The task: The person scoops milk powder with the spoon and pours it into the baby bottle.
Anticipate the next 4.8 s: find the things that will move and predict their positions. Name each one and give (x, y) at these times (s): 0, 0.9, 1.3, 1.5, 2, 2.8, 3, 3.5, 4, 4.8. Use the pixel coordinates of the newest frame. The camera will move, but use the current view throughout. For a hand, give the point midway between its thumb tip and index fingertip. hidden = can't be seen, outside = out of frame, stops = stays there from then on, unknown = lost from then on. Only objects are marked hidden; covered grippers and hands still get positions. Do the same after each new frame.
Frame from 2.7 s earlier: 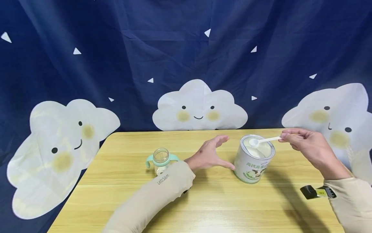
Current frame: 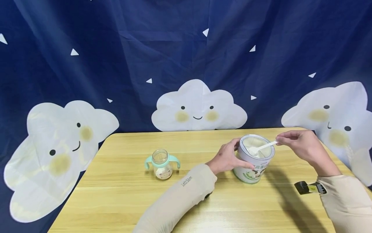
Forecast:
white plastic measuring spoon: (263, 147) (264, 138) (263, 136) (262, 135) (254, 134) (239, 131) (237, 130) (229, 129) (220, 129) (200, 131)
left hand: (250, 153) (243, 151) (234, 150) (229, 149) (217, 146) (198, 143) (194, 143) (183, 140) (172, 141) (163, 153)
right hand: (276, 138) (277, 132) (277, 130) (275, 130) (268, 128) (253, 125) (251, 124) (243, 124) (234, 123) (214, 127)

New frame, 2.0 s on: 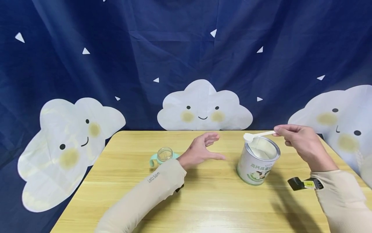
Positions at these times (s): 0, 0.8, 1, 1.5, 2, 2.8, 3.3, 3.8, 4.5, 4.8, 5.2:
white plastic measuring spoon: (260, 135) (244, 131) (242, 130) (234, 129) (225, 129) (205, 131) (191, 135) (179, 141) (173, 149) stops
left hand: (222, 146) (202, 142) (199, 142) (188, 139) (177, 140) (168, 151) (168, 156) stops
right hand: (274, 129) (259, 126) (256, 125) (248, 124) (240, 123) (219, 127) (203, 131) (191, 136) (181, 145) (182, 147) (184, 147)

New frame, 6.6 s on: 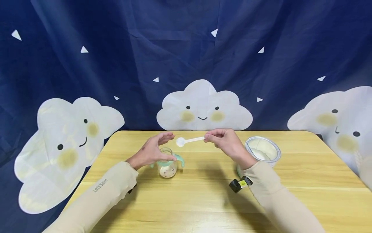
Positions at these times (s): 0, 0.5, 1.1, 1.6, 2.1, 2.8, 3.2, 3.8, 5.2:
white plastic measuring spoon: (191, 140) (200, 137) (215, 136) (225, 136) (237, 135) (252, 137) (260, 138) (268, 143) (258, 148)
left hand: (174, 147) (179, 145) (189, 143) (198, 142) (207, 143) (219, 145) (225, 147) (239, 150) (256, 153)
right hand: (205, 137) (215, 135) (230, 134) (241, 134) (254, 134) (269, 138) (277, 139) (285, 143) (258, 148)

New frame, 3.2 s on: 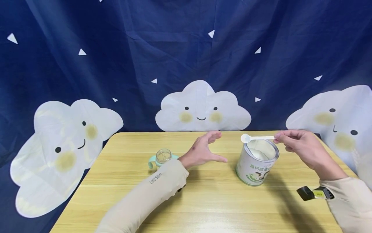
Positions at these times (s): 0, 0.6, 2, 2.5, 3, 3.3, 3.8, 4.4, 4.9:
white plastic measuring spoon: (258, 138) (266, 143) (256, 148) (260, 147) (268, 150) (267, 149) (270, 143) (270, 137) (262, 136)
left hand: (224, 147) (238, 150) (255, 153) (255, 153) (254, 152) (255, 152) (248, 151) (236, 145) (222, 143)
right hand: (275, 138) (283, 142) (257, 148) (266, 142) (282, 144) (282, 144) (286, 140) (287, 132) (279, 132)

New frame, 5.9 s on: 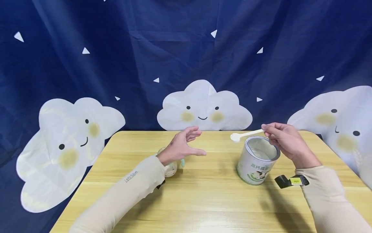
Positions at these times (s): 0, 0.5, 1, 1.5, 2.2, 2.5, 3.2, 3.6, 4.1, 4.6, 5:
white plastic measuring spoon: (247, 133) (237, 133) (225, 133) (212, 134) (190, 138) (182, 141) (173, 148) (174, 148) (181, 143) (196, 139) (207, 134)
left hand: (202, 140) (192, 140) (179, 142) (170, 147) (167, 155) (166, 155) (167, 156) (167, 156) (168, 152) (175, 146) (183, 140)
right hand: (263, 130) (252, 128) (240, 128) (225, 128) (203, 134) (194, 136) (182, 146) (184, 146) (195, 140) (210, 137) (222, 132)

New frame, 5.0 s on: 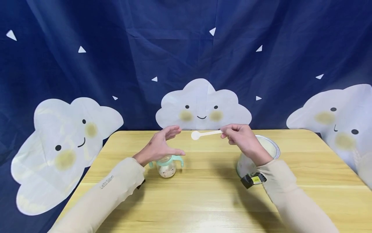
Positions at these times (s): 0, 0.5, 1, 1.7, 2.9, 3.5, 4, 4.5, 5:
white plastic measuring spoon: (206, 134) (222, 130) (235, 131) (257, 135) (267, 148) (263, 150) (266, 144) (267, 146) (269, 141)
left hand: (181, 140) (194, 139) (206, 140) (225, 145) (253, 151) (254, 152) (254, 152) (254, 152) (251, 150)
right hand: (221, 132) (237, 130) (251, 130) (274, 131) (270, 142) (261, 148) (274, 136) (277, 138) (279, 133)

